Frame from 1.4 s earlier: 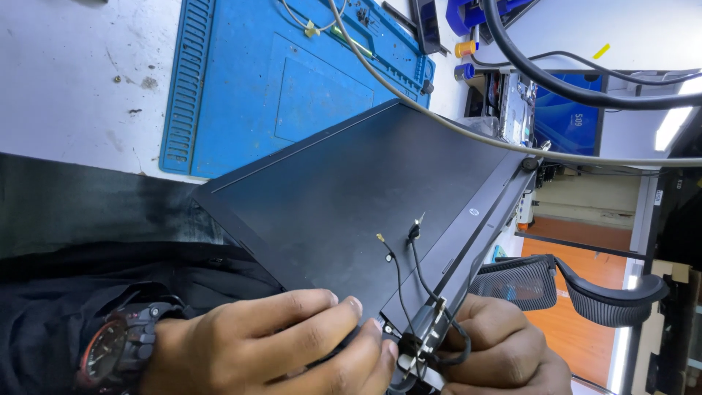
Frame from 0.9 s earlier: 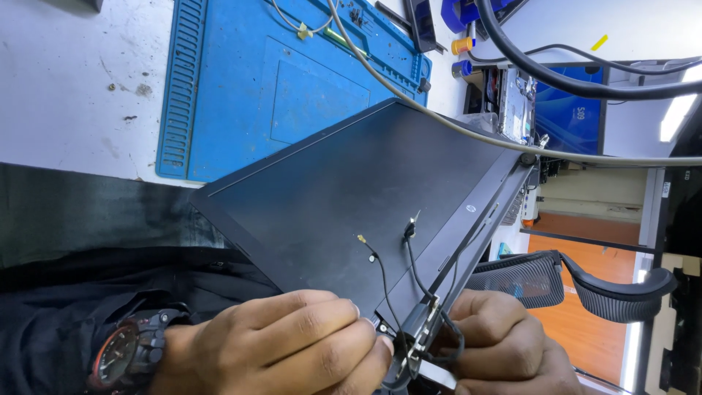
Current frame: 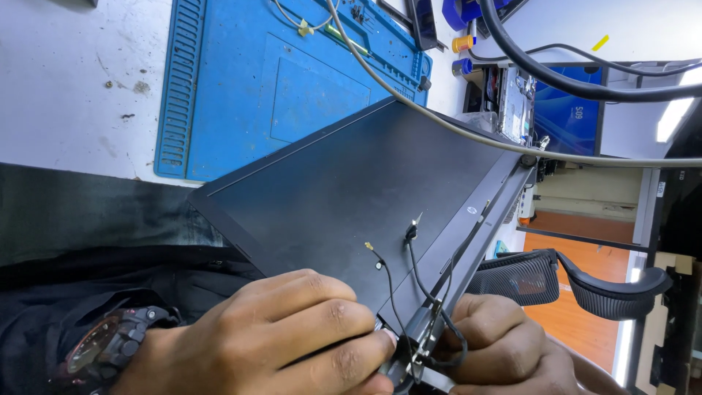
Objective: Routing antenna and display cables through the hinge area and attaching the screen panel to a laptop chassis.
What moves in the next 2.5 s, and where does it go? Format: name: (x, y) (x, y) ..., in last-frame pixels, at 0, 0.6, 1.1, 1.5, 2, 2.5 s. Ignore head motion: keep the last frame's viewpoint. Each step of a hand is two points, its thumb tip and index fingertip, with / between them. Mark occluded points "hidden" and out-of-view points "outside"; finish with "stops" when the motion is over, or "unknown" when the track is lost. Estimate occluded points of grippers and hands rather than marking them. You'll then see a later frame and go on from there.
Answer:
black laptop screen assembly with hinge cables: (369, 217) (368, 217) (383, 230) (380, 236) (378, 230) (369, 220)
flat metal pry tool: (437, 381) (437, 372) (500, 384) outside (598, 392) (570, 367)
left hand: (389, 386)/(386, 349) (394, 380)/(390, 342) (400, 371)/(399, 334) (394, 370)/(391, 343) (391, 374)/(376, 362) (400, 341)/(361, 358)
right hand: (450, 356)/outside (439, 354)/(449, 394) (481, 368)/(505, 390) outside (535, 382)/outside (578, 362)/(534, 364)

